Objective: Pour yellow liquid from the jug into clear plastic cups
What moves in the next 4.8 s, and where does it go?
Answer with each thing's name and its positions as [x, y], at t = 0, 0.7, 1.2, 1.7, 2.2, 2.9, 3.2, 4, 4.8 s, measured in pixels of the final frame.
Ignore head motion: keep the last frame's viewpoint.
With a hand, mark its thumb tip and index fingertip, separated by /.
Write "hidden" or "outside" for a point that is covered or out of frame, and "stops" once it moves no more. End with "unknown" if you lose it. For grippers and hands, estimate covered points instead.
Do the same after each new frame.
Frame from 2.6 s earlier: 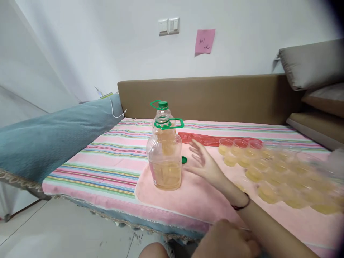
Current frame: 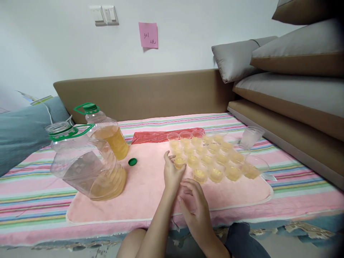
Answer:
clear plastic cup: hidden hidden hidden hidden hidden [249, 132] [250, 133] [256, 134] [260, 113]
left hand: [184, 164]/[170, 151] [184, 164]/[170, 152] [183, 165]/[169, 152] [183, 165]/[169, 153] [177, 166]/[166, 157] [174, 167]/[172, 170] [167, 171]/[166, 170] [169, 172]/[168, 169] [171, 170]/[168, 169]
right hand: [182, 197]/[180, 186] [182, 196]/[179, 186] [183, 196]/[182, 184] [185, 196]/[185, 184] [233, 176]/[235, 168] [255, 124]/[258, 121] [253, 124]/[257, 121] [259, 124]/[263, 120] [256, 114]/[279, 87]

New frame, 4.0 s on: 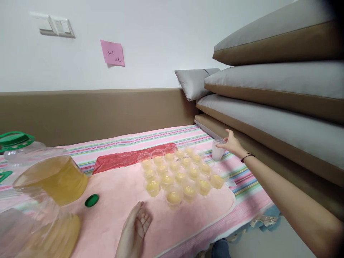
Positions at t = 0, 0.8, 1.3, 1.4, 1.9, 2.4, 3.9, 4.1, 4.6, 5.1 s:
uncapped clear plastic jug with green handle: [35, 226] [35, 226] [35, 226] [35, 226] [35, 226] [35, 226] [121, 253] outside outside outside
clear plastic cup: [218, 147] [216, 132] [154, 216] [150, 224] [149, 228] hidden hidden hidden [146, 232] [146, 232]
left hand: [142, 206]/[141, 203] [143, 206]/[140, 203] [134, 223]/[135, 216] [133, 228]/[133, 221] [125, 240]/[126, 228] [84, 254]/[85, 237] outside/[79, 246] outside outside outside/[189, 239]
right hand: [219, 138]/[221, 135] [214, 133]/[226, 111] [158, 218]/[155, 177] [154, 228]/[149, 190] [152, 237]/[147, 199] [76, 253]/[80, 203] outside/[113, 219] outside/[166, 225] outside/[228, 241] outside/[224, 243]

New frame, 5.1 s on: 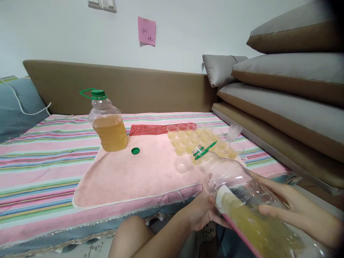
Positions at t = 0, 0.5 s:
left hand: [213, 201]/[212, 172] [210, 193]/[226, 181]
right hand: [254, 204]/[240, 170] [258, 202]/[245, 165]

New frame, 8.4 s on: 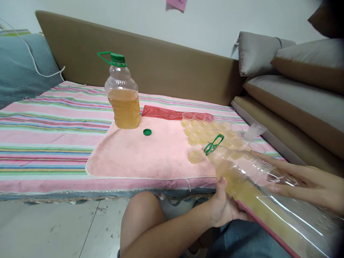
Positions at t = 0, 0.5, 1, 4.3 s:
uncapped clear plastic jug with green handle: [266, 197] [266, 194] [258, 183] [120, 121]
left hand: [219, 179]/[256, 181] [218, 173]/[250, 176] [209, 166]/[226, 159] [270, 184]/[259, 201]

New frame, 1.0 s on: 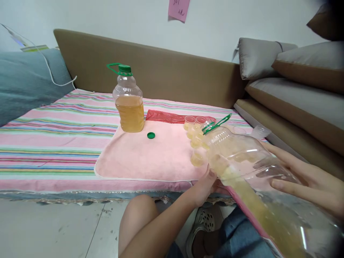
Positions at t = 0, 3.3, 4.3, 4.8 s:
uncapped clear plastic jug with green handle: [259, 185] [124, 126] stops
clear plastic cup: [197, 158] [197, 158] [198, 153] [199, 151]
left hand: [210, 168]/[228, 161] [268, 184]/[259, 201] [203, 155]/[195, 147] [205, 154]/[196, 147]
right hand: [266, 177]/[258, 141] [280, 210]/[301, 198] unknown

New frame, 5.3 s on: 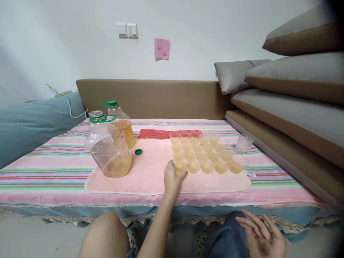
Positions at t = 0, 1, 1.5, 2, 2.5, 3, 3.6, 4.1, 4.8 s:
clear plastic cup: hidden [242, 138] [243, 139] [243, 136] [189, 130] [152, 172] [153, 175] [155, 174] [147, 174]
left hand: [185, 170]/[176, 162] [155, 170]/[154, 183] unknown
right hand: [246, 225]/[259, 214] [251, 136]/[253, 134] [245, 133]/[248, 130] [247, 127]/[254, 122] [192, 133]/[199, 104] [152, 176]/[156, 149] [153, 179]/[158, 154] [155, 177]/[159, 154] [126, 166]/[136, 144]

